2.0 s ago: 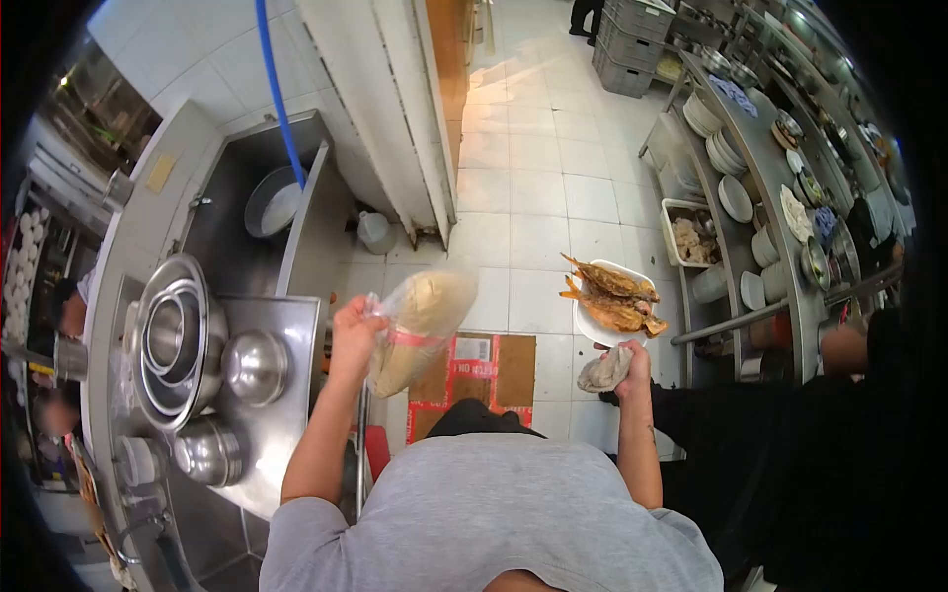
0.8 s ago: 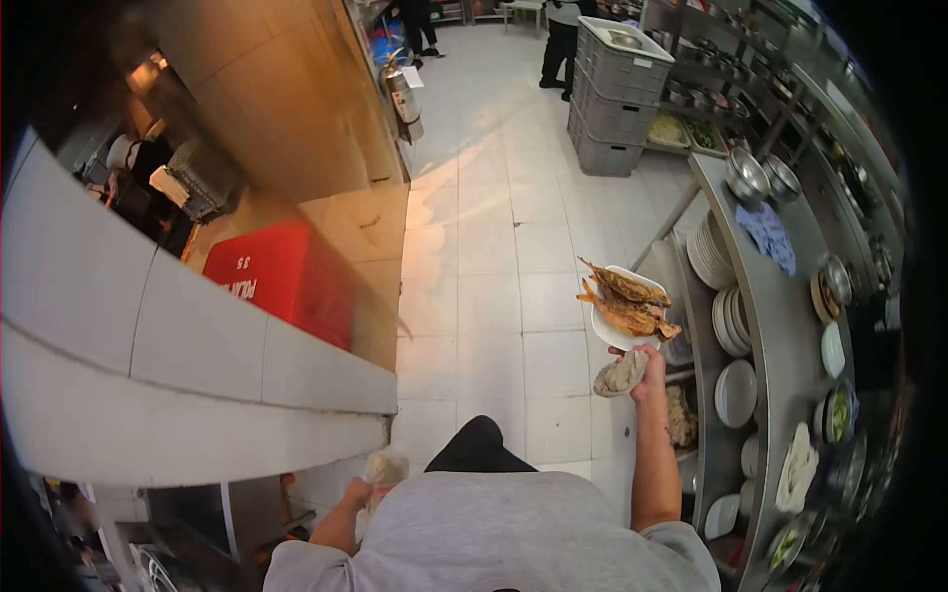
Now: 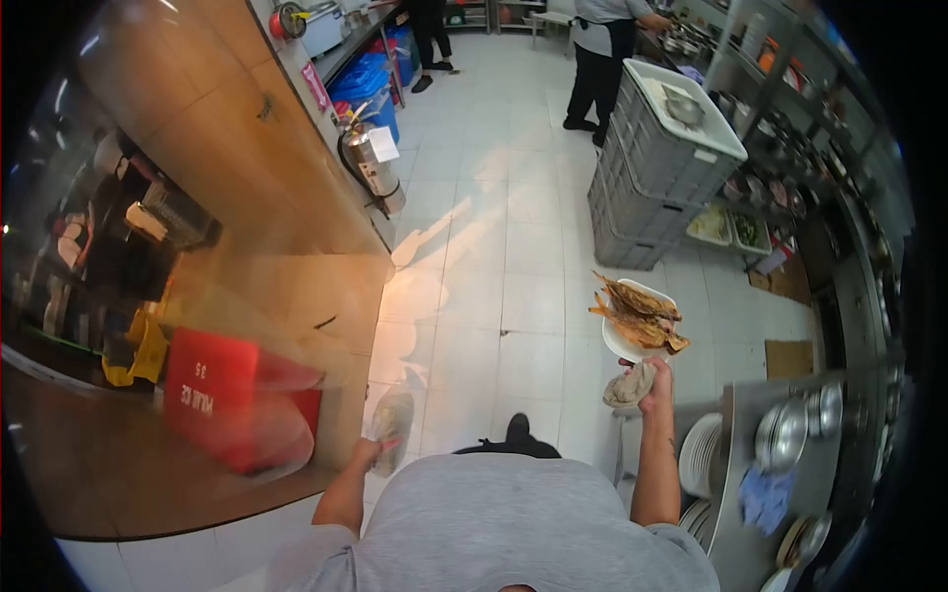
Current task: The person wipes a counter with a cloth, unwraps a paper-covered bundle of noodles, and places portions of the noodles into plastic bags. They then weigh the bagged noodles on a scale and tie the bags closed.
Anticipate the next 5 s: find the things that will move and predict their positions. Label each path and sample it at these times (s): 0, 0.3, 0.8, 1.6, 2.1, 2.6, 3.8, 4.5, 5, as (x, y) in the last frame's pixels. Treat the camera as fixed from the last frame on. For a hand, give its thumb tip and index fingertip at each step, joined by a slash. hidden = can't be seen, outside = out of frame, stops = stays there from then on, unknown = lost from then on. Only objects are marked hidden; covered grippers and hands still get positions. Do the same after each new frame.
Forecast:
noodle bundle in clear plastic with red string: (393, 429) (408, 375) (427, 263) (416, 153) (413, 112) (411, 98) (415, 59) (461, 25) outside
white plate of fried fish: (638, 318) (618, 194) (582, 97) (493, 25) (455, 9) (408, 1) (380, 8) stops
beige cloth: (628, 386) (624, 257) (591, 138) (506, 45) (467, 23) (417, 12) (470, 7) outside outside
left hand: (382, 446)/(378, 450) (401, 385)/(396, 392) (420, 265)/(419, 271) (428, 152)/(426, 158) (416, 113)/(413, 119) (415, 95)/(411, 99) (425, 59)/(421, 62) (460, 23)/(461, 25) outside
right hand: (647, 358)/(635, 352) (636, 227)/(624, 228) (598, 120)/(591, 123) (507, 34)/(501, 39) (467, 15)/(462, 20) (417, 5)/(413, 9) (466, 8)/(466, 7) outside outside

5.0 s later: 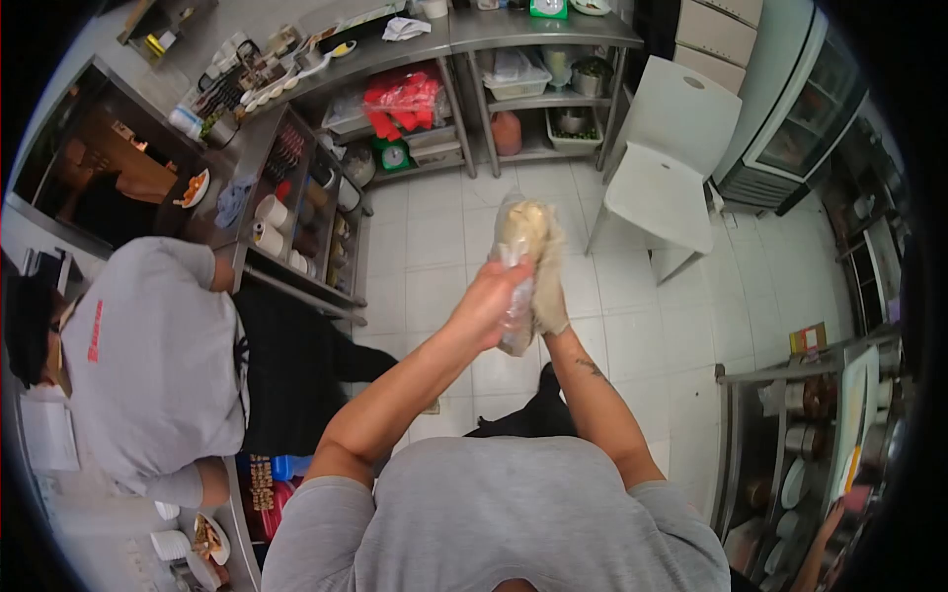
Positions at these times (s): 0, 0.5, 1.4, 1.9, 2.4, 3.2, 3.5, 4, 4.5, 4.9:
noodle bundle in clear plastic with red string: (520, 269) (536, 130) (466, 6) (483, 6) outside outside outside (482, 24) (478, 25) (473, 26)
beige cloth: (550, 281) (530, 278) (536, 60) (492, 78) (510, 24) (521, 1) (465, 4) (454, 22) (438, 28) (428, 22)
left hand: (527, 261)/(535, 263) (527, 85)/(534, 87) outside outside outside outside outside (453, 13)/(446, 17) (468, 9)/(458, 13) (433, 26)/(429, 25)
right hand: (531, 247)/(514, 234) (527, 228)/(507, 231) (497, 28)/(490, 34) (493, 36)/(484, 41) outside outside outside (510, 23)/(508, 19) (503, 25)/(499, 22) (514, 10)/(515, 8)

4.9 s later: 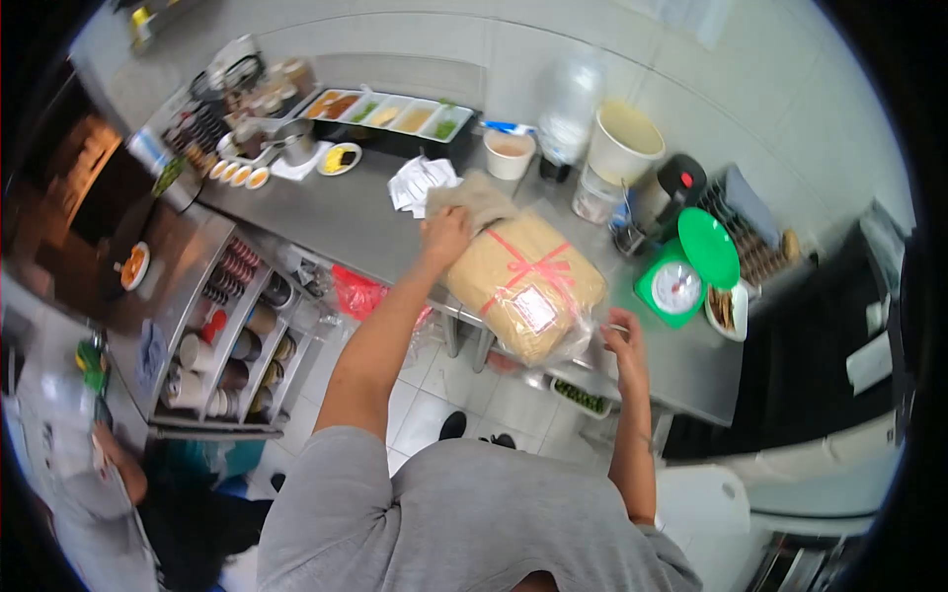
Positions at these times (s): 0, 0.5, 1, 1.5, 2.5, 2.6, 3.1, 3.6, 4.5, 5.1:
beige cloth: (471, 201) (435, 225) (435, 225) (435, 225) hidden hidden hidden hidden hidden hidden
clear plastic bag: hidden hidden hidden hidden hidden (41, 393) (54, 354) outside outside outside
left hand: (468, 228)/(467, 215) (367, 408)/(361, 404) (225, 469)/(225, 470) (68, 357)/(70, 363) (42, 382)/(41, 381) (29, 376)/(28, 378) (39, 353)/(43, 354) outside unknown
right hand: (603, 333)/(611, 317) (389, 364)/(389, 360) (181, 448)/(183, 443) (137, 373)/(127, 364) (138, 374)/(133, 367) (139, 374)/(132, 367) (114, 332)/(111, 307) outside outside outside

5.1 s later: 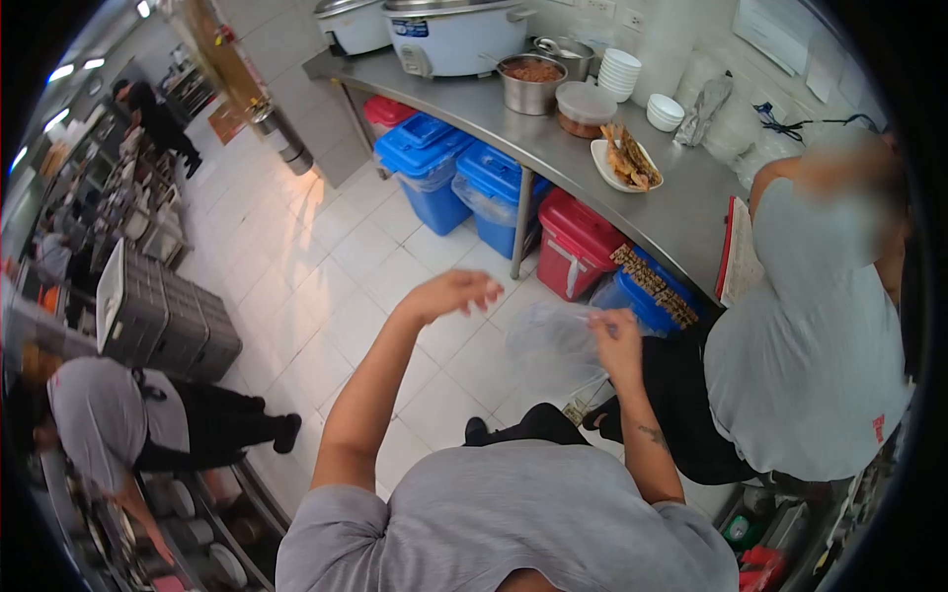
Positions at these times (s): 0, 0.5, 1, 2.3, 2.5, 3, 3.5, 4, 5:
white plate of fried fish: (627, 161) (627, 161) (623, 169) (639, 163) (635, 166) (635, 165) (638, 155) (655, 152) (651, 132)
clear plastic bag: (555, 345) (674, 193) (691, 136) (659, 136) (648, 125) (660, 158) (641, 122) (638, 101) (644, 119)
left hand: (495, 287)/(498, 292) (585, 143)/(582, 154) (594, 154)/(604, 151) (616, 158)/(612, 159) (610, 157)/(608, 165) (616, 169)/(618, 173) (625, 164)/(625, 164) (636, 145)/(640, 148) (603, 119)/(602, 112)
right hand: (593, 319)/(599, 319) (719, 202)/(724, 208) (726, 137)/(732, 132) (616, 123)/(629, 120) (605, 125)/(621, 115) (654, 177)/(651, 183) (638, 141)/(652, 149) (606, 105)/(614, 102) (635, 130)/(632, 137)

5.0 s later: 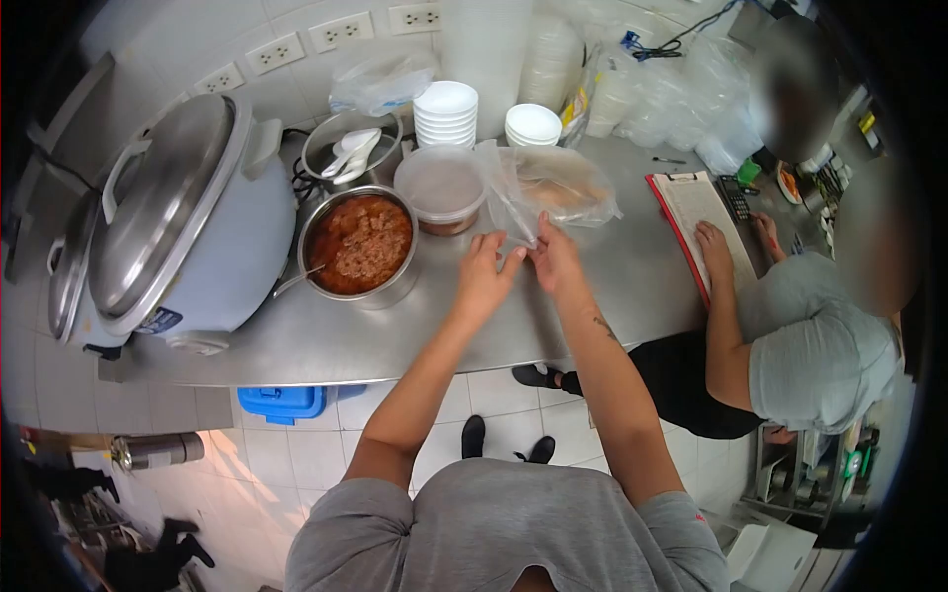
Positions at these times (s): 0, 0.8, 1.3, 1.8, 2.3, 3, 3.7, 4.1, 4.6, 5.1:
beige cloth: hidden hidden (856, 386) (856, 386) (856, 386) (839, 381) (709, 567) (661, 578) (474, 345) (618, 341)
clear plastic bag: (545, 189) (565, 225) stops
left hand: (518, 251)/(501, 232) (554, 330)/(545, 328) (592, 443)/(604, 428) (683, 456)/(674, 447) (762, 416)/(753, 413) (757, 457)/(747, 463) (685, 574)/(693, 557) (631, 588)/(641, 564) (482, 319)/(449, 313) (589, 355)/(605, 333)
right hand: (543, 214)/(535, 217) (627, 437)/(623, 429) (672, 551)/(676, 542) (782, 462)/(785, 455) (830, 421)/(834, 415) (838, 375)/(834, 370) (735, 538)/(734, 536) (706, 506)/(704, 501) (679, 446)/(676, 444) (667, 451)/(665, 447)

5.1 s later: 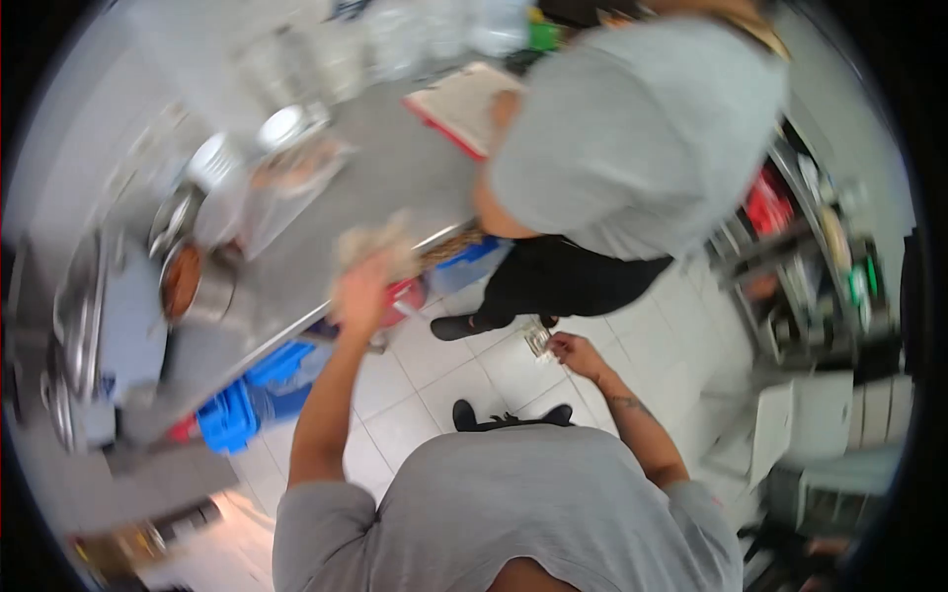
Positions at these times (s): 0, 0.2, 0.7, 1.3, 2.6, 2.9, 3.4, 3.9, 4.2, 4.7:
noodle bundle in clear plastic with red string: (836, 237) (836, 237) (836, 237) (836, 237) (863, 235) (875, 264) (843, 357) (821, 392) (814, 389) (825, 383)
beige cloth: (376, 258) (287, 321) (651, 349) (762, 244) (824, 206) (833, 233) (855, 325) (858, 328) (852, 283) (824, 201)
left hand: (376, 283)/(380, 257) (281, 352)/(270, 331) (643, 344)/(650, 336) (755, 241)/(758, 244) (813, 215)/(820, 215) (824, 243)/(835, 249) (850, 336)/(858, 340) (856, 341)/(860, 336) (846, 288)/(850, 285) (819, 203)/(818, 195)
right hand: (551, 348)/(549, 344) (644, 400)/(643, 403) (708, 378)/(702, 376) (778, 336)/(772, 339) (870, 244)/(866, 246) (876, 276)/(872, 279) (844, 365)/(839, 372) (820, 405)/(817, 407) (820, 403)/(816, 410) (814, 376)/(815, 389)

